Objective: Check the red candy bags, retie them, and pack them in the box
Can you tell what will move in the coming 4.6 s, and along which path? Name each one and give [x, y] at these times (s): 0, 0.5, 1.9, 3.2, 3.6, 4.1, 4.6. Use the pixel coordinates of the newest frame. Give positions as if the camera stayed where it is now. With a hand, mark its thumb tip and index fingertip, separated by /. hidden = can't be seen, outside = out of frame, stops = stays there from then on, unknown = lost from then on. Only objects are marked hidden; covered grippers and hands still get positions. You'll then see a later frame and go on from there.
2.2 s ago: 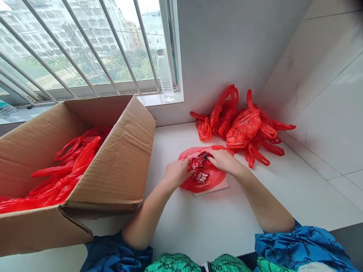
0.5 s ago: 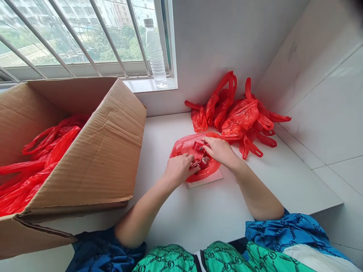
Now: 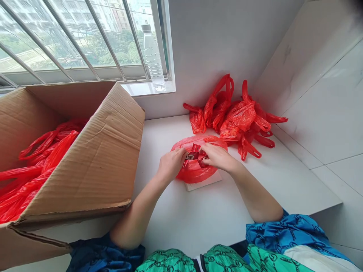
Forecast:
red plastic candy bag: [197, 161] [197, 160] [198, 163] [201, 162] [203, 161] [203, 163] [217, 159]
left hand: [184, 154]/[185, 159] [179, 155]/[175, 148] [193, 151]/[193, 150] [205, 167]/[196, 145] [193, 154]/[184, 137] [163, 169]/[164, 157] [189, 116]/[189, 103]
right hand: [202, 161]/[201, 157] [211, 144]/[208, 143] [195, 150]/[195, 152] [198, 147]/[196, 153] [201, 142]/[207, 147] [220, 131]/[223, 131] [195, 133]/[202, 110]

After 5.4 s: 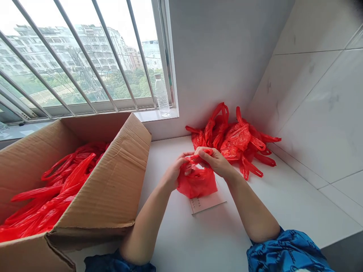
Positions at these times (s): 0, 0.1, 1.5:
left hand: [190, 160]/[194, 154] [189, 157]/[194, 160] [177, 152]/[178, 150]
right hand: [199, 151]/[200, 162] [199, 150]/[199, 162] [227, 186]/[235, 184]

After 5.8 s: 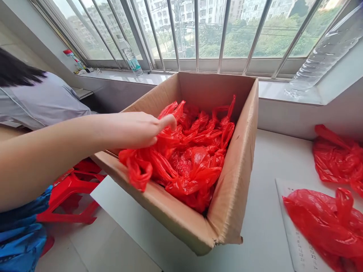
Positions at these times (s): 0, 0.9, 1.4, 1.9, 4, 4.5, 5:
red plastic candy bag: [328, 225] [328, 225] [328, 225] outside hidden hidden hidden
red plastic candy bag: [337, 160] [337, 160] [337, 160] [337, 160] [337, 160] [344, 151] outside
knotted red plastic bag: hidden [153, 126] [199, 173] hidden hidden hidden hidden

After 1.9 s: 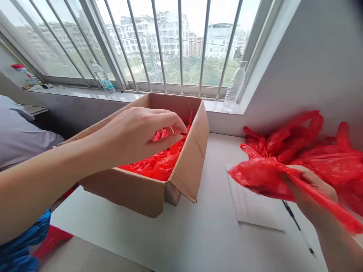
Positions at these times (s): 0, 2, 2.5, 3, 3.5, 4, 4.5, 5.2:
red plastic candy bag: [255, 145] [255, 145] [259, 143] [263, 146] [258, 175] [257, 179] [260, 181] [268, 185]
right hand: [283, 175]/[282, 171] outside [265, 147]/[264, 144] [284, 147]/[278, 141] [284, 183]/[276, 178] [282, 182]/[278, 178] [285, 187]/[284, 178] [314, 185]/[317, 181]

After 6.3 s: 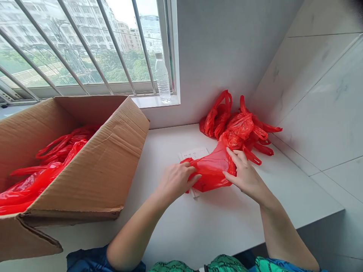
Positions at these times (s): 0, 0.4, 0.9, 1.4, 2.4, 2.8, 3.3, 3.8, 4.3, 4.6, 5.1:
red plastic candy bag: [211, 169] [217, 175] [206, 175] [208, 174] [202, 172] [204, 172] [205, 171] [202, 173] [202, 174] [203, 173] [206, 173]
small dark red candy packets: hidden hidden [203, 175] [202, 170] [206, 160] [203, 162] [201, 163] [199, 165] stops
left hand: [198, 174]/[193, 178] [202, 182]/[197, 184] [195, 179]/[181, 184] [197, 173]/[198, 167] [182, 178]/[186, 159] [196, 165]/[195, 166] [200, 163]/[191, 170] [190, 170]/[187, 177] [186, 180]/[188, 178] [191, 168]/[191, 168] [194, 170]/[194, 165]
right hand: [226, 170]/[225, 148] [225, 168]/[222, 155] [213, 184]/[205, 162] [207, 169]/[202, 160] [207, 164]/[205, 152] [205, 167]/[200, 156] [205, 163]/[204, 163] unknown

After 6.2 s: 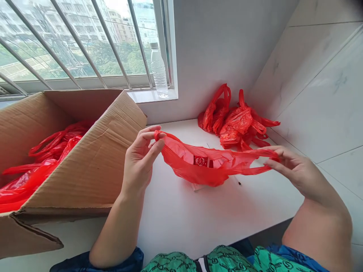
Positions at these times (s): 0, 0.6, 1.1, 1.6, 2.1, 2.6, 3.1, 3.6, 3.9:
red plastic candy bag: [205, 165] [190, 172] [189, 179] [192, 173] [189, 175] [185, 168] [191, 176] [187, 173] [187, 173]
small dark red candy packets: [202, 162] [188, 165] hidden hidden hidden hidden hidden hidden hidden
left hand: [164, 142]/[164, 138] [157, 139]/[166, 126] [194, 162]/[200, 152] [184, 147]/[185, 142] [183, 146]/[191, 158] [163, 140]/[168, 141] [189, 176]/[184, 156] [186, 172]/[183, 158] [186, 172]/[183, 158]
right hand: [266, 162]/[267, 161] [209, 144]/[208, 118] [184, 157]/[175, 156] [194, 146]/[189, 143] [197, 156]/[211, 160] [226, 168]/[243, 175] [195, 182]/[192, 154] [186, 180]/[183, 157] [185, 179]/[182, 159]

